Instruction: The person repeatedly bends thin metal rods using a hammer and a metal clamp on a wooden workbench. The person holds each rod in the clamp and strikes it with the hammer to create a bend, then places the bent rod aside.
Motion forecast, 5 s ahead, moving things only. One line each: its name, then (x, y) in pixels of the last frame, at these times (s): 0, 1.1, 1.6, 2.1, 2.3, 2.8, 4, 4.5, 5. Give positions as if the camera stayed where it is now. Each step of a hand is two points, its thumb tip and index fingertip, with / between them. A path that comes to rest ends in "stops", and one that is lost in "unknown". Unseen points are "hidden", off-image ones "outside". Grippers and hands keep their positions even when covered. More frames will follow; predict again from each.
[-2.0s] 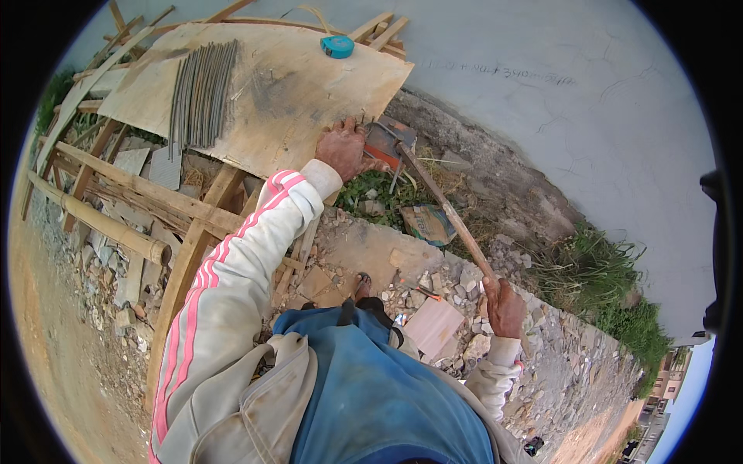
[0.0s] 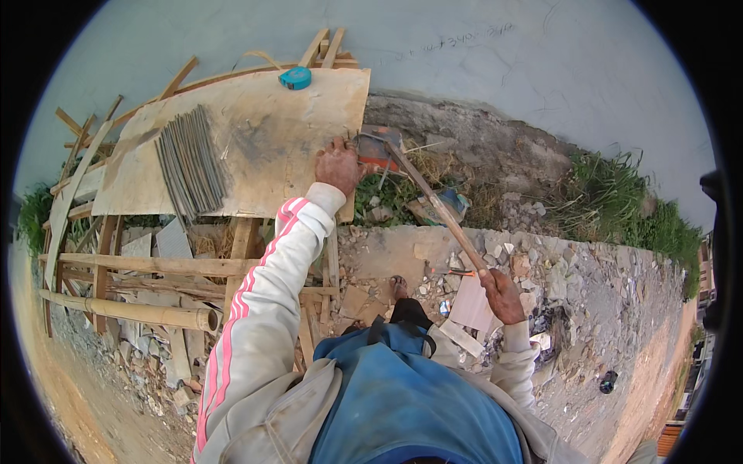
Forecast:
long rusty metal bending bar: (442, 211) (420, 153) (411, 132) (404, 100) (394, 106) (387, 103) (383, 112) (395, 106) (421, 151)
thin metal rod bent into a rectangular loop: (378, 157) (371, 153) (375, 148) (361, 141) (365, 147) (369, 147) stops
left hand: (375, 170)/(346, 152) (345, 149)/(342, 147) (347, 152)/(343, 148) (343, 160)/(332, 144) (338, 158)/(333, 161) (341, 156)/(335, 166) (349, 158)/(344, 153) stops
right hand: (482, 273)/(486, 283) (414, 217)/(420, 229) (387, 172)/(386, 181) (399, 145)/(395, 154) (394, 141)/(395, 150) (392, 137)/(396, 145) (391, 147)/(396, 152) (419, 144)/(424, 148) (478, 164)/(487, 163)

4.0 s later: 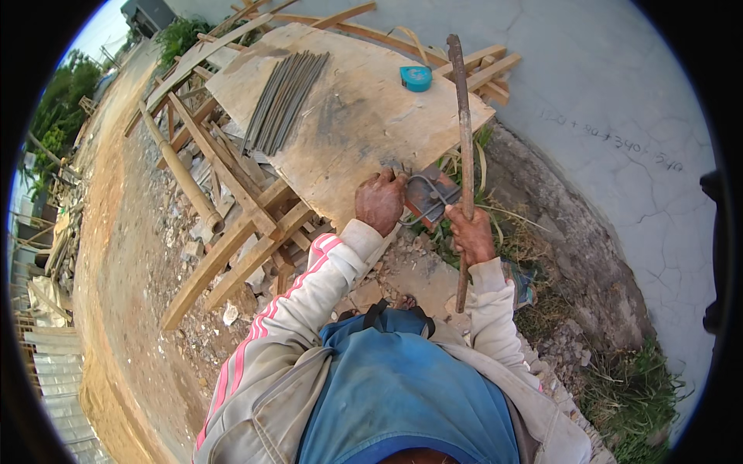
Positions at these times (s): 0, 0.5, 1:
long rusty metal bending bar: (467, 168) (486, 170) (491, 231)
right hand: (448, 207)/(451, 216) (479, 225)/(485, 231) (530, 286)/(540, 293)

